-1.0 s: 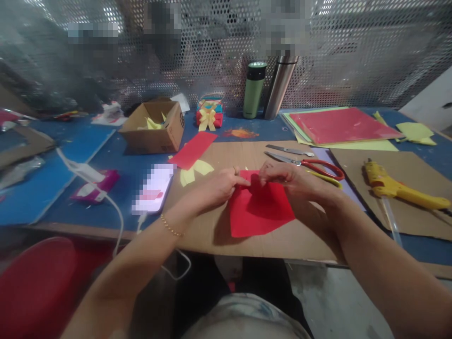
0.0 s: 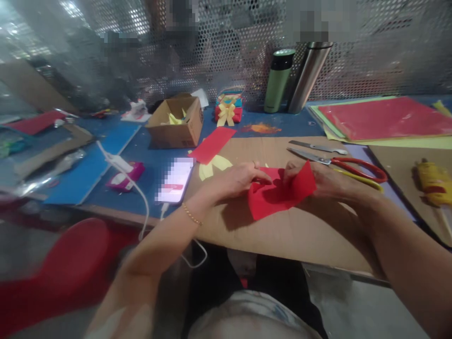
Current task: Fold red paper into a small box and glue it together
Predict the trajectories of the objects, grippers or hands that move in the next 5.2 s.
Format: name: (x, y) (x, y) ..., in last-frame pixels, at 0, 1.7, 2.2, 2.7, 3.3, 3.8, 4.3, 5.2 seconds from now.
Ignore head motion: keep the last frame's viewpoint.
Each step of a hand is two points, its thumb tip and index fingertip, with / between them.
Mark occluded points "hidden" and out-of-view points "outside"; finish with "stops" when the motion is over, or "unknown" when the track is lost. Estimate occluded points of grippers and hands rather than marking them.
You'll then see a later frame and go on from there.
folded red paper box: (280, 192) (268, 211) (279, 199) (276, 193) (282, 202) (281, 195) (279, 202) (286, 206)
left hand: (260, 186)/(271, 188) (251, 182)/(267, 189) (248, 187)/(250, 196) (245, 186)/(250, 193) (245, 184)/(250, 196) (245, 182)/(248, 194) (249, 184)/(257, 194) (247, 182)/(258, 194)
right hand: (287, 186)/(291, 191) (277, 188)/(267, 195) unknown

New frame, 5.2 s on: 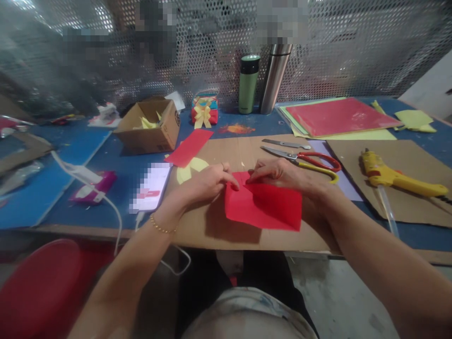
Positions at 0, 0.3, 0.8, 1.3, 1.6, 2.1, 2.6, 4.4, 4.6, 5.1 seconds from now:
folded red paper box: (262, 202) (264, 205) (260, 201) (259, 198) (265, 204) (262, 200) (260, 207) (256, 193) (257, 192) (255, 188)
left hand: (225, 183)/(237, 193) (226, 183)/(240, 193) (228, 184)/(242, 192) (233, 187)/(244, 189) (230, 184)/(244, 191) (234, 188)/(244, 190) (226, 185)/(242, 192) (241, 189)/(234, 189) (236, 192)/(235, 188) (242, 193)/(241, 185)
right hand: (254, 183)/(245, 190) (251, 183)/(247, 191) (253, 187)/(249, 192) (254, 186)/(249, 191) (252, 187)/(245, 192) (252, 185)/(262, 187) (251, 188)/(255, 196) (259, 181)/(245, 184) (250, 189)/(253, 185) (250, 182)/(242, 183)

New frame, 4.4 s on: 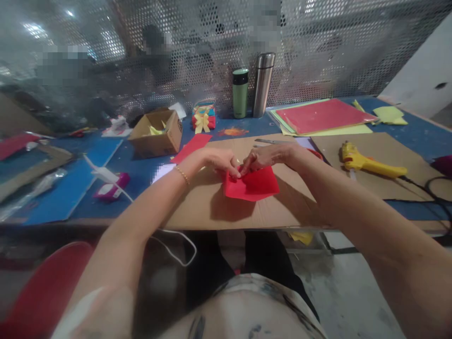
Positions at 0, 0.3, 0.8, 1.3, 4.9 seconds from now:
left hand: (237, 181)/(231, 182) (233, 184)/(232, 181) (239, 185)/(238, 178) (236, 186)/(235, 173) unknown
right hand: (252, 173)/(241, 177) (245, 180)/(248, 177) (246, 175)/(239, 177) (241, 181)/(240, 170) (254, 170)/(247, 171)

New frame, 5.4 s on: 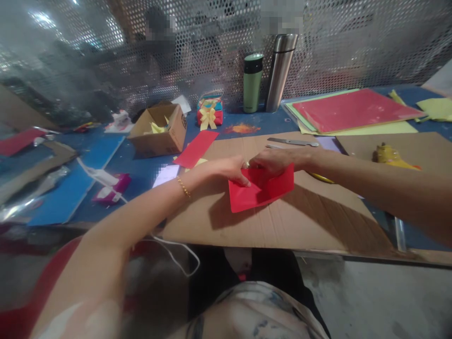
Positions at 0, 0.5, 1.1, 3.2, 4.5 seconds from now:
left hand: (249, 189)/(239, 183) (246, 189)/(244, 182) (242, 188)/(239, 183) (239, 187)/(247, 181) (233, 187)/(234, 180)

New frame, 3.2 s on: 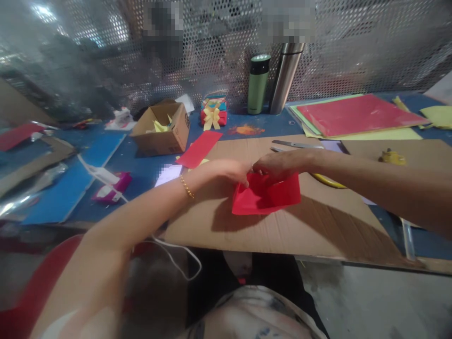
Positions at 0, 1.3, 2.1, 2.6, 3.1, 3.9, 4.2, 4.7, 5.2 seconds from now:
folded red paper box: (266, 194) (262, 193) (265, 200) (266, 203) (260, 207) (255, 208) (241, 214) (250, 217) (263, 201)
left hand: (243, 189)/(250, 183) (237, 189)/(238, 182) (237, 189)/(236, 179) (235, 188)/(246, 187) (236, 191)/(243, 190) (239, 192)/(242, 189) (242, 187)/(247, 189) (249, 201)/(248, 187) (246, 180)/(240, 182)
right hand: (265, 185)/(261, 184) (271, 181)/(261, 185) (266, 183)/(260, 185) (258, 187)/(252, 191) (256, 194)/(250, 198) (264, 189)/(262, 193) (266, 196)/(260, 198) (259, 188)/(259, 189) (259, 174)/(264, 176)

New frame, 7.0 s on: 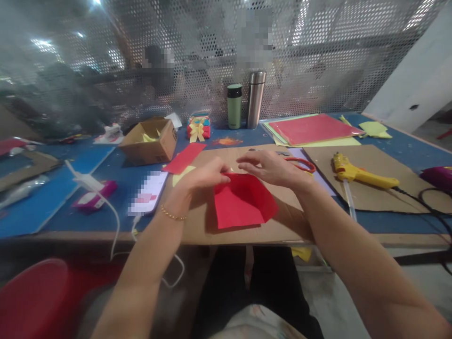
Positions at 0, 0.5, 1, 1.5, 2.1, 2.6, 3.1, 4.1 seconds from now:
folded red paper box: (243, 201) (248, 205) (247, 213) (249, 208) (255, 216) (250, 213) (254, 211) (254, 214)
left hand: (226, 183)/(223, 184) (230, 187)/(224, 186) (233, 190)/(225, 189) (229, 190)/(222, 188) (233, 192)/(225, 191) (231, 191)/(218, 191) (234, 187)/(223, 190) (229, 191)/(221, 195)
right hand: (241, 167)/(235, 167) (245, 177)/(245, 185) (240, 184)/(240, 189) (252, 183)/(251, 186) (242, 186)/(242, 190) (246, 186)/(244, 192) (246, 183)/(245, 191) (249, 185)/(252, 196)

